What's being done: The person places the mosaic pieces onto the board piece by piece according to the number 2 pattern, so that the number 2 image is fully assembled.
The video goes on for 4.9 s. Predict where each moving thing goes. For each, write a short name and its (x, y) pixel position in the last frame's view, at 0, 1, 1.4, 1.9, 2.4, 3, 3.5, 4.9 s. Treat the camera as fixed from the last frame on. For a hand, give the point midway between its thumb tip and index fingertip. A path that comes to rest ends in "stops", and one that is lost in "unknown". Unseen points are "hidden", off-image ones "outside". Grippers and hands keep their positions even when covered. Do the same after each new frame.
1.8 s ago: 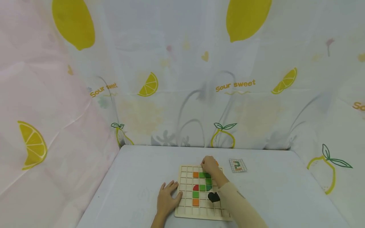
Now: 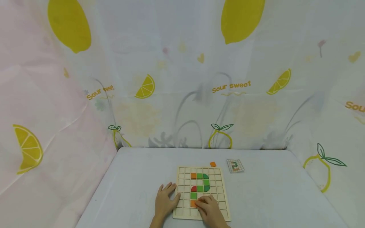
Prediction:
right hand: (192, 206) (194, 210) (194, 208) (192, 206) (194, 204) (196, 204) (206, 172) (207, 164)

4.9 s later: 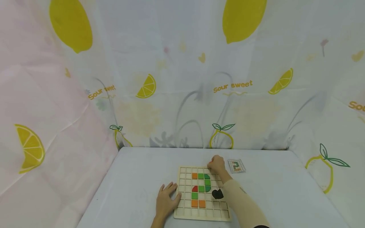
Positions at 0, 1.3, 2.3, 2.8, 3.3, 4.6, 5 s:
orange square mosaic tile: hidden (214, 185) (211, 213) (210, 212) (210, 214) (213, 216) (214, 216)
right hand: (208, 164) (209, 185) (207, 214) stops

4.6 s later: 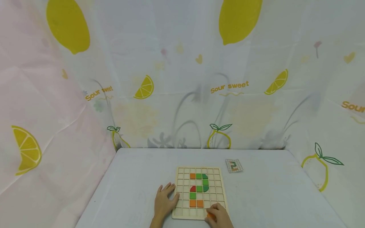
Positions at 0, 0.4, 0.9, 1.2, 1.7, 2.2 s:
orange square mosaic tile: (211, 216) (212, 216) (203, 205) (202, 204) (204, 204) hidden
right hand: (202, 216) (204, 216) (196, 204) stops

